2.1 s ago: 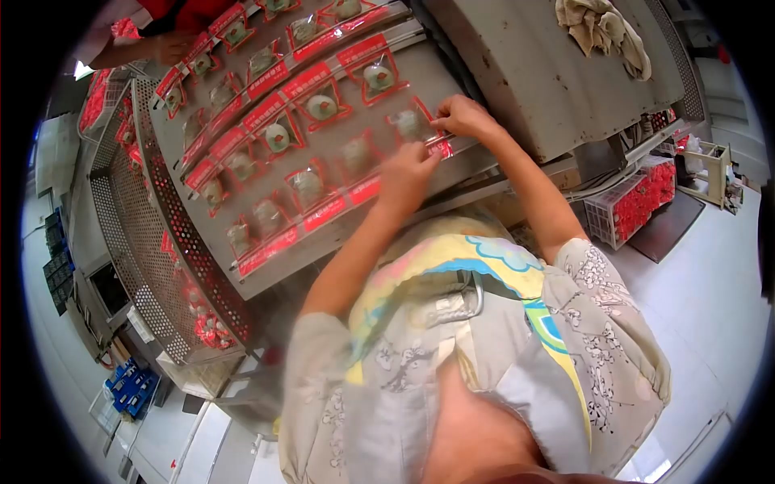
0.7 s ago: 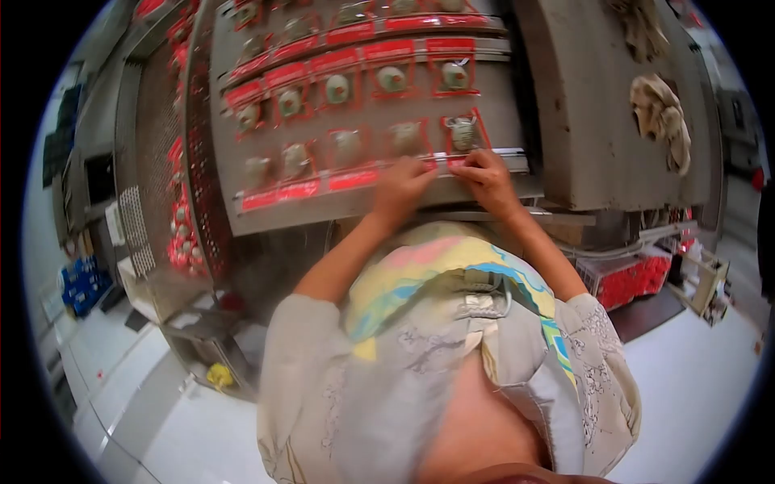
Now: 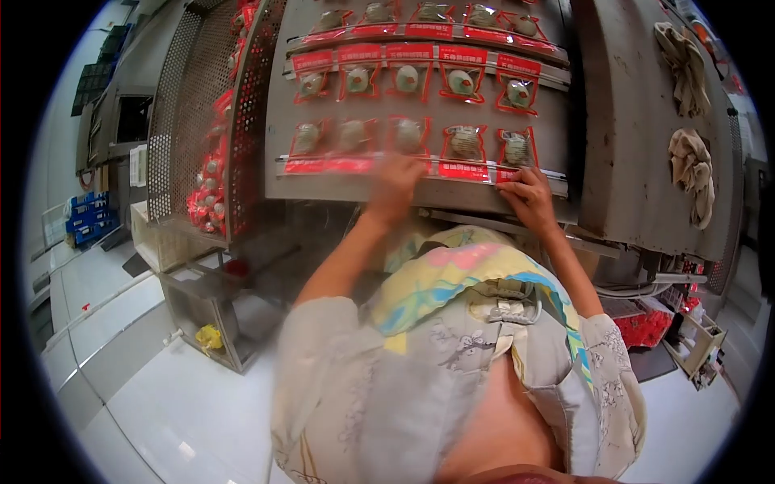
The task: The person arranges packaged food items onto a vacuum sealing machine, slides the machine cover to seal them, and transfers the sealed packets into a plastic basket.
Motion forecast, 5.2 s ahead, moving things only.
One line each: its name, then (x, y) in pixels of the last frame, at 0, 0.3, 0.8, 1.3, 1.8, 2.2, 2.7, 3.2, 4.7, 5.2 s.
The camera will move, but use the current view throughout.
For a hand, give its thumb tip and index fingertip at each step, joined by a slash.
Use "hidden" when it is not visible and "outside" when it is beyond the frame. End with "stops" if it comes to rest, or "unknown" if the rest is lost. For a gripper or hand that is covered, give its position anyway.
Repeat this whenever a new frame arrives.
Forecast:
left hand: (419, 177)/(424, 164) (413, 178)/(420, 171) (425, 182)/(431, 171) (428, 185)/(435, 174) (428, 191)/(441, 182) (430, 194)/(442, 181) (429, 223)/(427, 199) (438, 226)/(440, 206) (467, 215)/(478, 199) unknown
right hand: (506, 193)/(503, 185) (507, 193)/(505, 186) (507, 138)/(508, 128) (487, 187)/(490, 180) (518, 174)/(520, 161) (539, 196)/(551, 160) unknown

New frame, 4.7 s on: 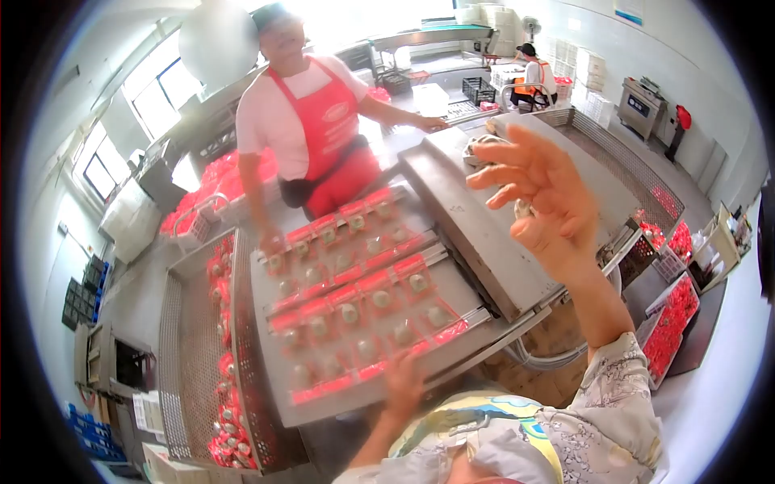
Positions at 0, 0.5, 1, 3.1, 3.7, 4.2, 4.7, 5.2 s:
right hand: (508, 229)/(514, 127) (389, 385)/(354, 353) (326, 442)/(300, 418) unknown

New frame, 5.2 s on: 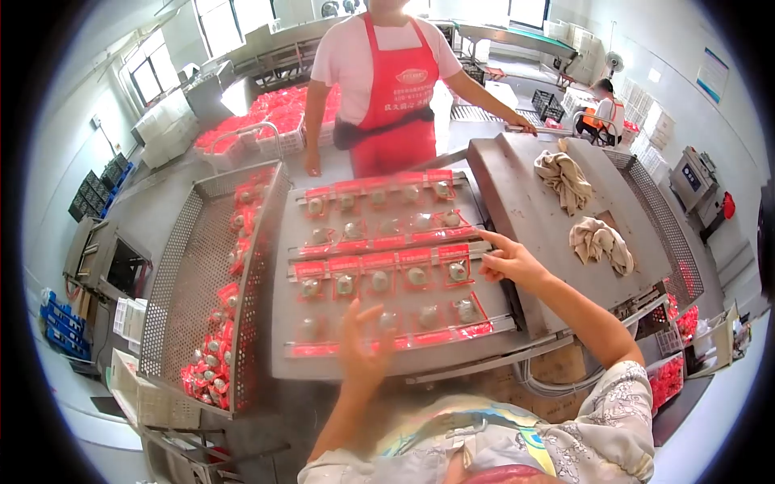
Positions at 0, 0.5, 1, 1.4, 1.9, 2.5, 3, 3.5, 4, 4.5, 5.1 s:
steel vacuum sealer cover: (572, 220) (572, 220) (572, 220) (572, 220) (563, 236) (552, 212) (546, 213) (554, 221) (556, 227) (546, 224) (543, 241)
left hand: (391, 331)/(355, 300) (389, 335)/(356, 304) (417, 342)/(398, 313) (550, 354)/(562, 325) (617, 340)/(615, 324) (618, 350)/(619, 333) (615, 355)/(619, 340) (624, 351)/(619, 342) (626, 351)/(621, 343) (629, 351)/(622, 346) (624, 359)/(617, 354)
right hand: (484, 258)/(479, 232) (495, 259)/(493, 237) (511, 307)/(507, 290) (624, 315)/(621, 304) (653, 305)/(651, 303) (657, 300)/(656, 294) (657, 308)/(658, 299) (656, 315)/(657, 313) (654, 315)/(658, 314) (648, 320)/(652, 313) (645, 333)/(648, 322)

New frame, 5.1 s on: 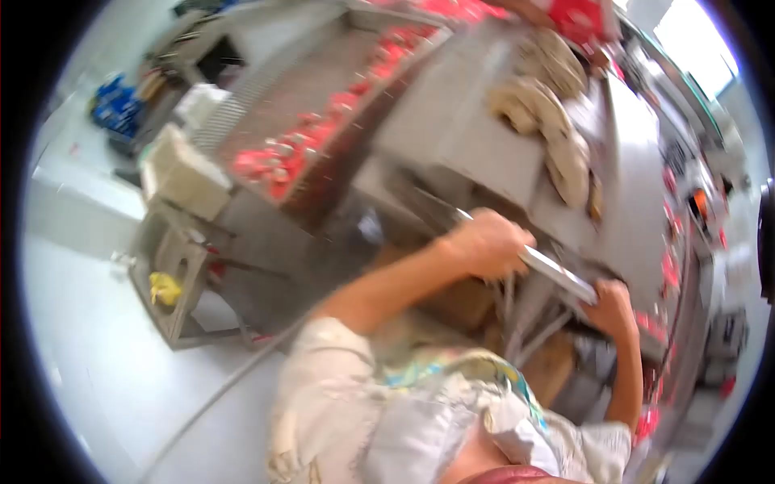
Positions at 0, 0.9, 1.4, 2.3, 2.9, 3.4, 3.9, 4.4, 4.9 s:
steel vacuum sealer cover: (533, 133) (511, 157) (531, 168) (562, 155) stops
pair of red egg packets: hidden (623, 284) (623, 284) (623, 284) (626, 288) (632, 267) (650, 293) (668, 372) (643, 384)
pair of red egg packets: hidden (660, 316) (660, 316) (660, 316) (660, 316) (664, 303) (675, 315) (670, 385) (663, 388)
left hand: (520, 267)/(514, 248) (482, 256)/(461, 229) (548, 230)/(550, 190) (630, 304)/(632, 276) (642, 298)/(641, 277) (651, 264)/(645, 261) (667, 285)/(660, 287) (676, 376)/(676, 366) (649, 391)/(651, 390)
right hand: (578, 300)/(591, 293) (526, 287)/(535, 284) (522, 285)/(538, 276) (593, 411)/(598, 409) (660, 333)/(672, 322) (668, 303)/(670, 297) (686, 304)/(677, 300) (675, 380)/(672, 383) (668, 381)/(666, 387)

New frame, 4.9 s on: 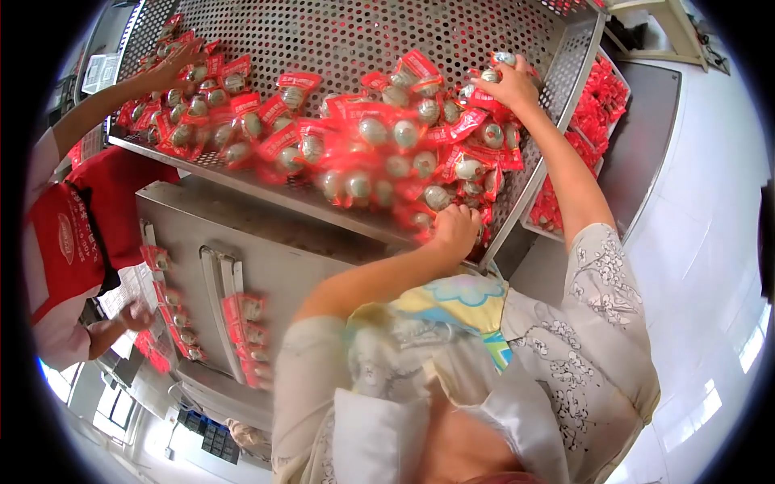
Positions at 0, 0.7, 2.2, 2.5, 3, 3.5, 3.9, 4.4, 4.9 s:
pair of red egg packets: (451, 218) (462, 186) hidden hidden hidden hidden hidden hidden hidden
pair of red egg packets: (494, 75) (485, 93) hidden hidden hidden hidden hidden hidden hidden
bunch of five red egg packets: (251, 341) (251, 341) (251, 341) (254, 347) (252, 343) (251, 351) (260, 352) (267, 371) (289, 313)
left hand: (466, 235)/(469, 216) (455, 228)/(467, 203) (259, 375)/(253, 389) (261, 369)/(255, 383) (265, 364)/(260, 375) (262, 366)/(260, 374) (268, 370)/(262, 372) (260, 391)/(259, 377) (257, 335)/(263, 311)
right hand: (475, 82)/(496, 66) (499, 100)/(489, 81) (281, 348)/(254, 340) (267, 358)/(246, 342) (261, 347)/(244, 339) (260, 360)/(238, 348) (265, 355)/(249, 342) (257, 375)/(257, 361) (314, 333)/(302, 314)

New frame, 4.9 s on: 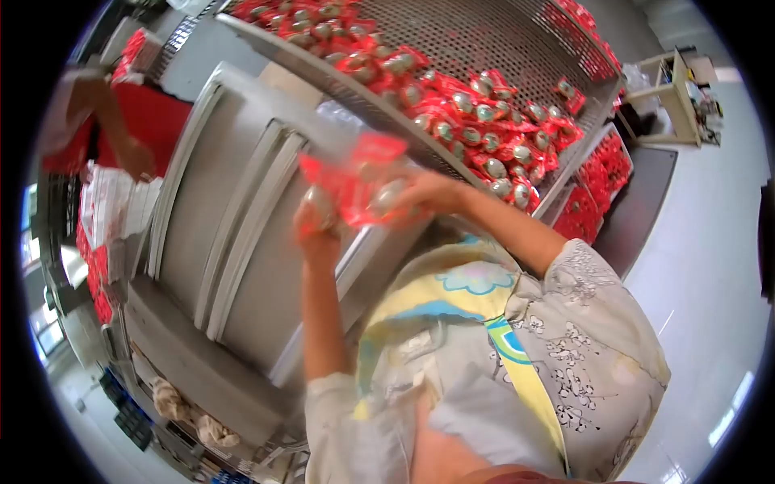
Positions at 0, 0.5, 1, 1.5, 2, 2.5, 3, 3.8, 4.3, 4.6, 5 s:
bunch of five red egg packets: (361, 188) (517, 143) (511, 143) (508, 151) (503, 154) (503, 154) (503, 154) (503, 154) hidden hidden hidden
left hand: (303, 205)/(321, 187) (507, 174)/(483, 151) (499, 177)/(501, 149) (496, 188)/(503, 166) (430, 202)/(426, 186) (369, 264)/(366, 261) (359, 276)/(356, 272) (260, 271)/(237, 258) (302, 275)/(286, 262) (303, 278)/(290, 268) (304, 286)/(292, 275)
right hand: (391, 204)/(376, 192) (528, 141)/(541, 134) (529, 153)/(527, 129) (538, 158)/(538, 158) (531, 160)/(533, 150) (425, 192)/(418, 179) (402, 217)/(392, 206) (324, 50)/(314, 34) (359, 123)/(356, 125) (365, 141)/(362, 142) (359, 154)/(357, 154)

